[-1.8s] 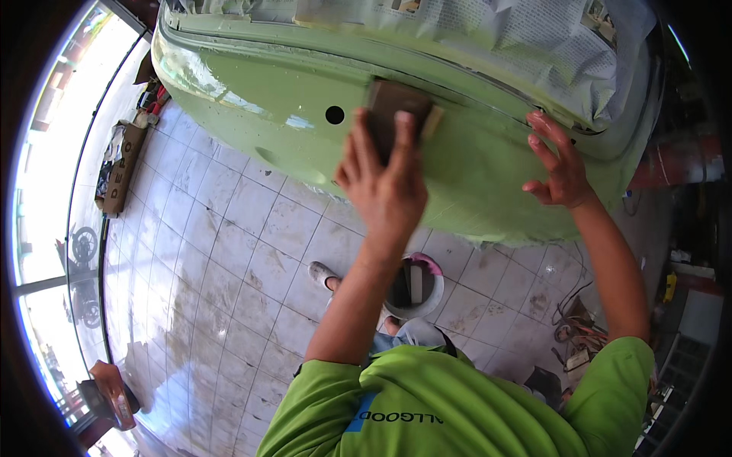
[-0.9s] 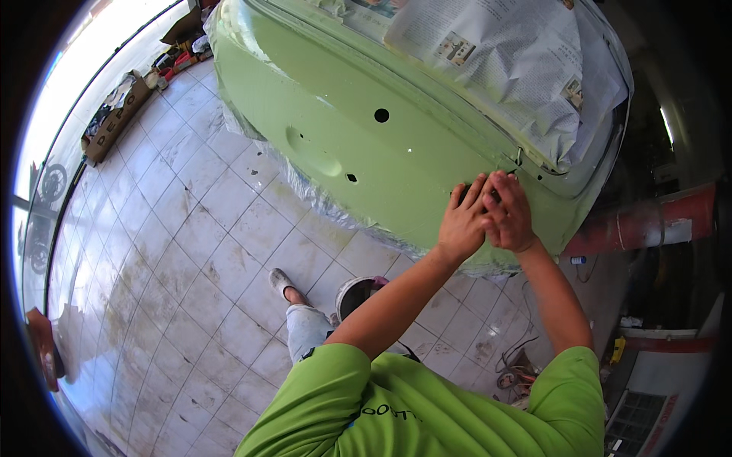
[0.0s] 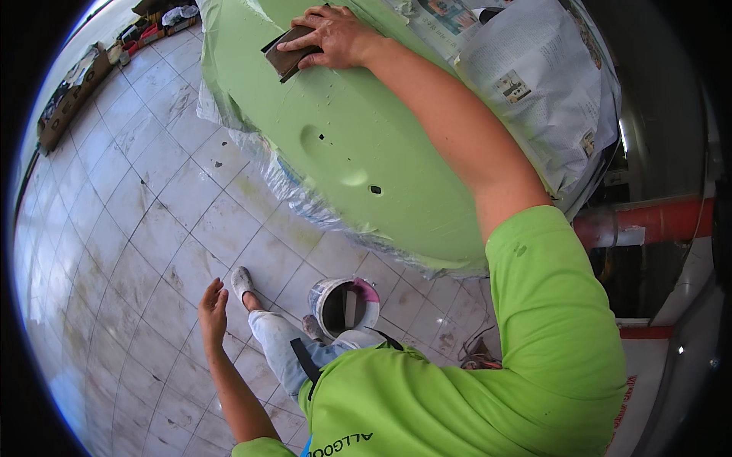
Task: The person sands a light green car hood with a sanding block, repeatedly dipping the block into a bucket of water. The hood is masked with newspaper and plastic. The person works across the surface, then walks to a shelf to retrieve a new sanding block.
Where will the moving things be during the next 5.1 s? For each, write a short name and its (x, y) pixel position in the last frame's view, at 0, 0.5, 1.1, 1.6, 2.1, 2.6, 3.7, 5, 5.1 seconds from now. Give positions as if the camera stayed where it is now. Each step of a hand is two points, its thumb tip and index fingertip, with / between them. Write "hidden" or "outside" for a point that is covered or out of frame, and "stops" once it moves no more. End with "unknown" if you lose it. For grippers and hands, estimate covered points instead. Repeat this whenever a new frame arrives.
dark sanding block wrapped in sandpaper: (293, 51) (423, 166) (452, 167) (307, 63) (258, 2) (337, 34) (403, 112) (361, 90) (356, 83)
left hand: (223, 289)/(217, 279) (281, 421)/(281, 424) (218, 362)/(218, 366) (199, 300)/(205, 305) (143, 248)/(141, 248) (155, 339)/(155, 343) (144, 335)/(143, 337) (127, 324)/(128, 325) (142, 326)/(144, 331)
right hand: (304, 66)/(281, 51) (440, 174)/(418, 169) (460, 180)/(444, 167) (328, 73)/(301, 59) (268, 12)/outside (333, 53)/(330, 23) (399, 122)/(387, 90) (378, 100)/(348, 82) (374, 91)/(340, 76)

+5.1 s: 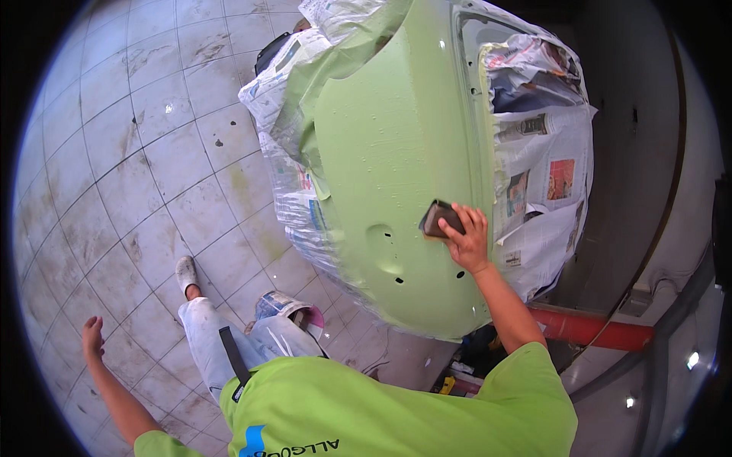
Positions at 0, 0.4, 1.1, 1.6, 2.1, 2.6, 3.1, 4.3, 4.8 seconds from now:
dark sanding block wrapped in sandpaper: (441, 221) (421, 127) (424, 134) (423, 44) (449, 155) (453, 229) (435, 160) (408, 33) (433, 176)
left hand: (100, 305)/(97, 307) (113, 235)/(112, 230) (113, 234)/(113, 226) (132, 215)/(129, 203) (96, 290)/(91, 283) (87, 325)/(82, 318) (100, 248)/(98, 238) (130, 272)/(127, 262) (195, 397)/(197, 397)
right hand: (446, 229)/(438, 213) (427, 151)/(421, 126) (429, 152)/(424, 128) (423, 67)/(425, 43) (438, 164)/(443, 139) (448, 236)/(452, 219) (435, 179)/(438, 155) (406, 55)/(397, 32) (445, 185)/(426, 170)

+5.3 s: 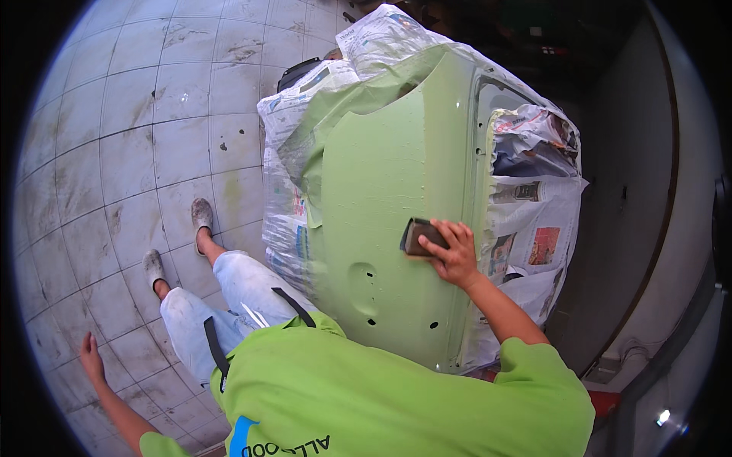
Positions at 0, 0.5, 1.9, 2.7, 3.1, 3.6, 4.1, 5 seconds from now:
dark sanding block wrapped in sandpaper: (424, 238) (425, 88) (430, 325) (434, 299) (429, 161) (440, 278) (436, 340) (436, 173)
left hand: (91, 330)/(88, 325) (107, 251)/(105, 241) (396, 152)/(430, 160) (481, 98)/(489, 111) (474, 93)/(482, 107) stops
right hand: (433, 251)/(422, 232) (421, 109)/(417, 87) (427, 319)/(441, 330) (429, 288)/(444, 305) (426, 151)/(452, 170) (440, 265)/(446, 284) (436, 326)/(439, 342) (439, 166)/(456, 185)

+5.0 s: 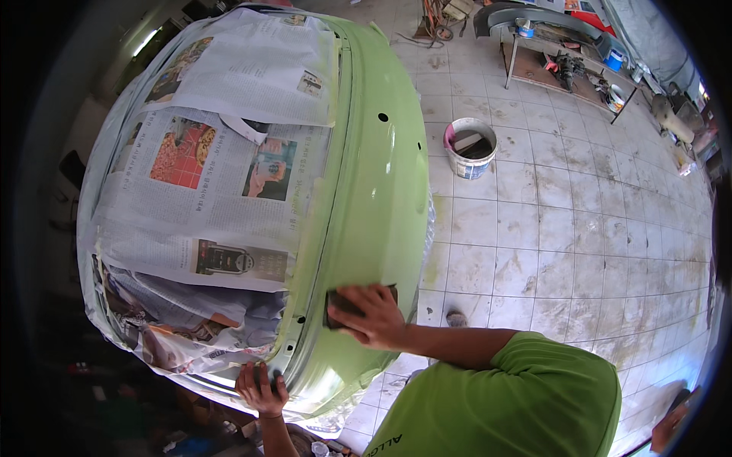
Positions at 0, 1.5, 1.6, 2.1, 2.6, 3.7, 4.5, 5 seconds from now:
dark sanding block wrapped in sandpaper: (358, 306) (390, 129) (397, 114) (365, 251) (318, 375) (329, 351) (293, 396) (309, 395)
left hand: (279, 379)/(261, 366) (281, 378)/(262, 364) (280, 374)/(262, 361) (280, 369)/(266, 355) (226, 371)/(216, 361) (226, 360)/(204, 347) (227, 358)/(206, 346) (226, 354)/(206, 342)
right hand: (345, 310)/(333, 291) (384, 143)/(387, 118) (385, 133)/(389, 111) (361, 271)/(358, 247) (316, 376)/(302, 365) (325, 357)/(320, 340) (294, 400)/(280, 389) (308, 397)/(301, 385)

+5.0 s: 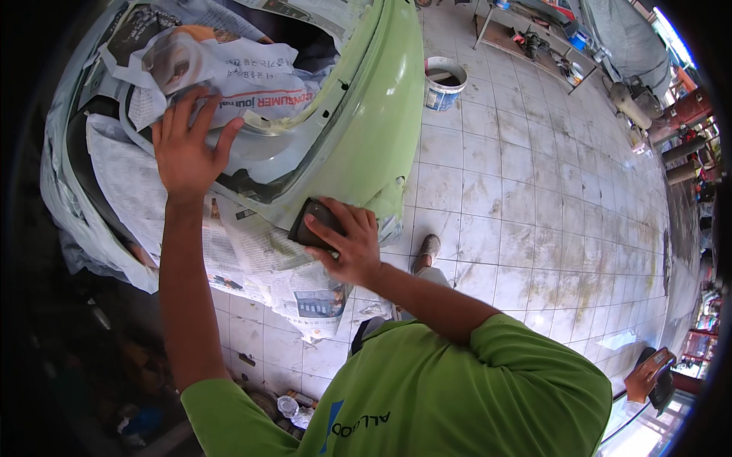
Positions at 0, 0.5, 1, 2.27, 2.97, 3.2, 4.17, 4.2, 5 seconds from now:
dark sanding block wrapped in sandpaper: (320, 225) (318, 240) (321, 220) (312, 224) (392, 103) (317, 219) (373, 135) (362, 167) (398, 89)
left hand: (235, 120)/(216, 98) (233, 120)/(215, 99) (233, 114)/(218, 95) (240, 113)/(212, 99) (241, 110)/(222, 93) (233, 114)/(218, 97) (232, 120)/(217, 99) (229, 123)/(215, 102) (220, 126)/(199, 110)
right hand: (315, 234)/(313, 202) (311, 252)/(303, 224) (316, 237)/(308, 207) (304, 240)/(292, 214) (358, 133)/(370, 105) (313, 226)/(311, 194) (367, 143)/(381, 115) (355, 177)/(366, 146) (387, 106)/(393, 78)

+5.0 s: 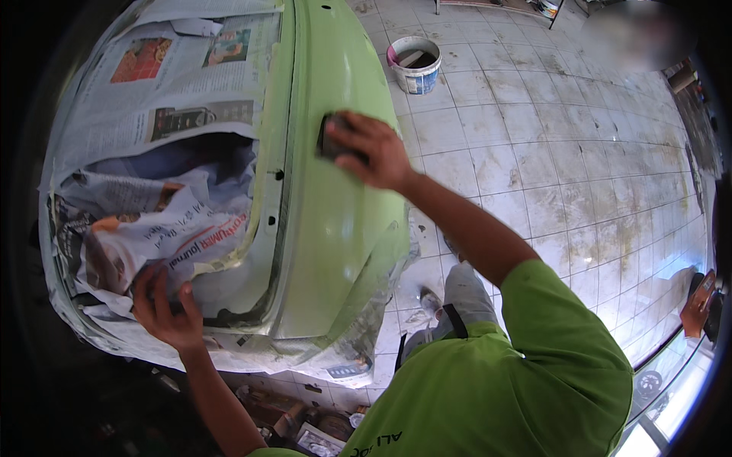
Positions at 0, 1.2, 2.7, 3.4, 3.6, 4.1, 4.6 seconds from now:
dark sanding block wrapped in sandpaper: (343, 137) (341, 187) (324, 15) outside (311, 92) (323, 9) (331, 79)
left hand: (184, 278)/(162, 265) (326, 279)/(294, 259) (338, 248)/(292, 226) (335, 239)/(291, 230) (334, 238)/(289, 229) (345, 228)/(295, 215) (328, 295)/(291, 277)
right hand: (340, 162)/(332, 129) (334, 202)/(314, 180) (321, 34)/(313, 15) (316, 4)/outside (317, 108)/(298, 92) (319, 22)/(316, 5) (342, 99)/(328, 80)

